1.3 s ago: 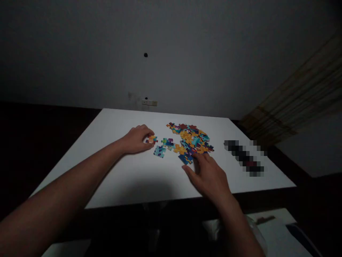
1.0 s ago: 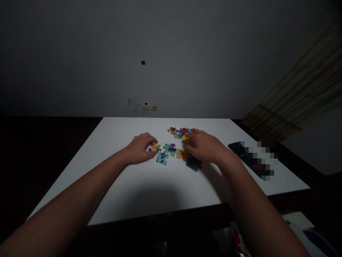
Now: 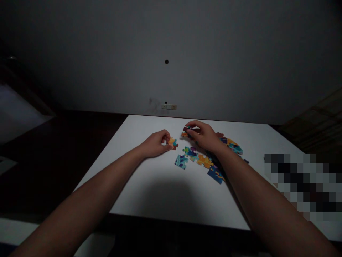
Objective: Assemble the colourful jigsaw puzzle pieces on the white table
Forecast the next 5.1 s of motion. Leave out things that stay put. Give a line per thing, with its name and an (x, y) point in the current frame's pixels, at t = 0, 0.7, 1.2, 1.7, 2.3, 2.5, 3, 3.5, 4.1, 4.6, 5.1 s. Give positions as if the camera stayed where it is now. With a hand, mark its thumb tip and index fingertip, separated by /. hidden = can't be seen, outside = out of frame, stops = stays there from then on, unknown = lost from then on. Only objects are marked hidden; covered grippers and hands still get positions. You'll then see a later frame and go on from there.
blue and maroon puzzle piece: (188, 130) (181, 132) (179, 133) (179, 134) (175, 137) (174, 138) (172, 141) stops
left hand: (173, 147)/(169, 141) (176, 147)/(174, 140) (179, 147)/(176, 146) (180, 143)/(175, 147) (176, 141)/(171, 147) (174, 141)/(167, 144) (170, 143)/(170, 142) (168, 141)/(171, 140) (166, 140)/(170, 141) (170, 142)/(171, 141) (170, 142)/(171, 141)
right hand: (186, 130)/(184, 127) (183, 135)/(178, 126) (181, 136)/(176, 128) (180, 138)/(176, 130) (187, 131)/(182, 122) (216, 130)/(211, 132) (204, 140)/(205, 138) (203, 134)/(202, 134) (207, 130)/(200, 132) (206, 136)/(199, 137) (203, 167)/(206, 158)

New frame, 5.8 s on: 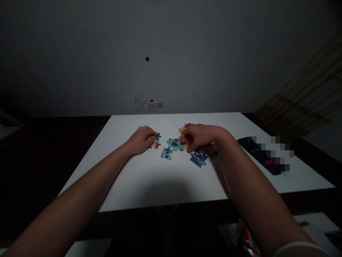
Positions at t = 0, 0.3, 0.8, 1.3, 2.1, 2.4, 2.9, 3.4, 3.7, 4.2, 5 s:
reddish-brown puzzle piece: hidden hidden hidden (186, 121) hidden hidden (173, 125) (172, 131) stops
yellow puzzle piece: (188, 146) (193, 142) (193, 142) (193, 142) hidden hidden hidden hidden hidden hidden hidden
yellow-orange puzzle piece: hidden hidden hidden hidden hidden hidden hidden hidden (185, 132) (183, 126) (185, 139)
right hand: (190, 150)/(184, 144) (190, 127)/(189, 127) (190, 128)/(186, 124) (188, 121)/(184, 121) (184, 133)/(179, 128) (180, 138)/(173, 129) (176, 123)/(174, 127) (183, 120)/(181, 125) (186, 136)/(184, 132) (187, 126)/(181, 123) (192, 134)/(183, 131)

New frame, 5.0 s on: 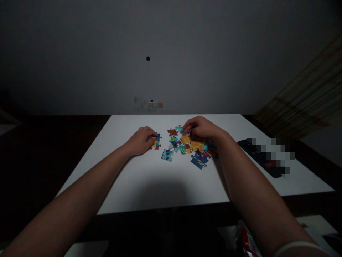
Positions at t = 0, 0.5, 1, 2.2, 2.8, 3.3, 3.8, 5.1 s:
reddish-brown puzzle piece: (173, 132) (173, 132) (173, 132) (173, 132) (175, 134) (176, 133) (164, 135) (144, 140)
left hand: (156, 139)/(158, 137) (156, 138)/(158, 137) (156, 139)/(158, 137) (154, 138)/(157, 136) (152, 138)/(155, 135) (149, 142)/(155, 130) (160, 135)/(161, 129) (144, 136)/(138, 140)
right hand: (193, 136)/(183, 132) (192, 135)/(189, 133) (187, 139)/(184, 136) (183, 126)/(175, 122) (177, 133)/(173, 131) (177, 129)/(176, 129) (165, 132)/(164, 129) (162, 149)/(155, 147)

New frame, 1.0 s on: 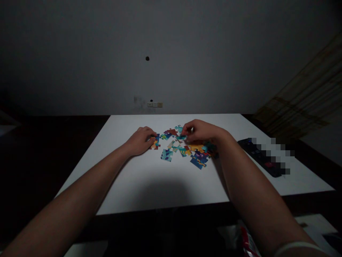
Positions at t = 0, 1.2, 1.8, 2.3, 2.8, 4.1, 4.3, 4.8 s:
reddish-brown puzzle piece: (173, 131) (173, 131) (175, 134) (175, 133) (163, 135) (143, 140) stops
left hand: (155, 139)/(157, 137) (153, 138)/(156, 136) (152, 138)/(154, 135) (148, 142)/(154, 130) (159, 136)/(160, 129) (143, 136)/(138, 141) (146, 137)/(138, 140) (149, 138)/(140, 137)
right hand: (187, 139)/(183, 136) (183, 125)/(174, 122) (177, 133)/(172, 131) (177, 129)/(175, 129) (165, 132)/(163, 129) (162, 149)/(155, 147) stops

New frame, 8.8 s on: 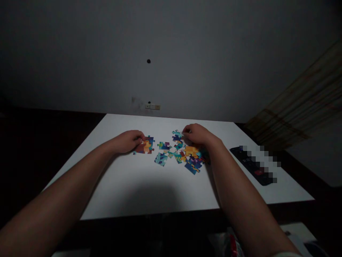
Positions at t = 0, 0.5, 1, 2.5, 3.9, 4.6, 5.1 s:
dark blue puzzle piece: (178, 138) (176, 137) (164, 132) (153, 135) stops
left hand: (144, 142)/(145, 142) (144, 139)/(146, 135) (151, 149)/(149, 140) (151, 150)/(147, 141) (152, 144)/(152, 135) stops
right hand: (185, 136)/(184, 136) (179, 140)/(176, 139) (164, 134)/(161, 130) (165, 124)/(164, 126) (187, 132)/(185, 133) (187, 139)/(181, 138) (187, 147)/(183, 146)

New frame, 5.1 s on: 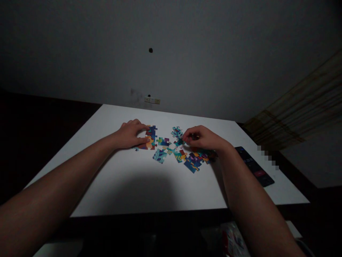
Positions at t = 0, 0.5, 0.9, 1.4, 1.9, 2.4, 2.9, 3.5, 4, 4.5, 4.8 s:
teal, yellow and red puzzle piece: (181, 156) (179, 156) (177, 139) (155, 142) (148, 143) (150, 142) (148, 142) (148, 145) hidden hidden hidden
light blue patterned puzzle piece: (177, 133) (177, 133) (177, 133) (177, 133) (177, 133) (177, 133) (177, 133) (175, 133) (146, 145) (138, 145) (136, 146)
left hand: (150, 139)/(149, 130) (150, 138)/(150, 129) (149, 136)/(150, 129) (145, 132)/(143, 124) (143, 131)/(142, 124) (144, 131)/(142, 123) (144, 131)/(142, 122) (143, 132)/(143, 124) stops
right hand: (187, 144)/(183, 143) (184, 162)/(179, 154) (178, 138)/(177, 136) (154, 138)/(153, 136) (145, 147)/(141, 143) (144, 147)/(144, 141) (144, 146)/(144, 140) (174, 132)/(177, 132) (149, 140)/(145, 136) (143, 143)/(144, 142) (141, 149)/(138, 143)

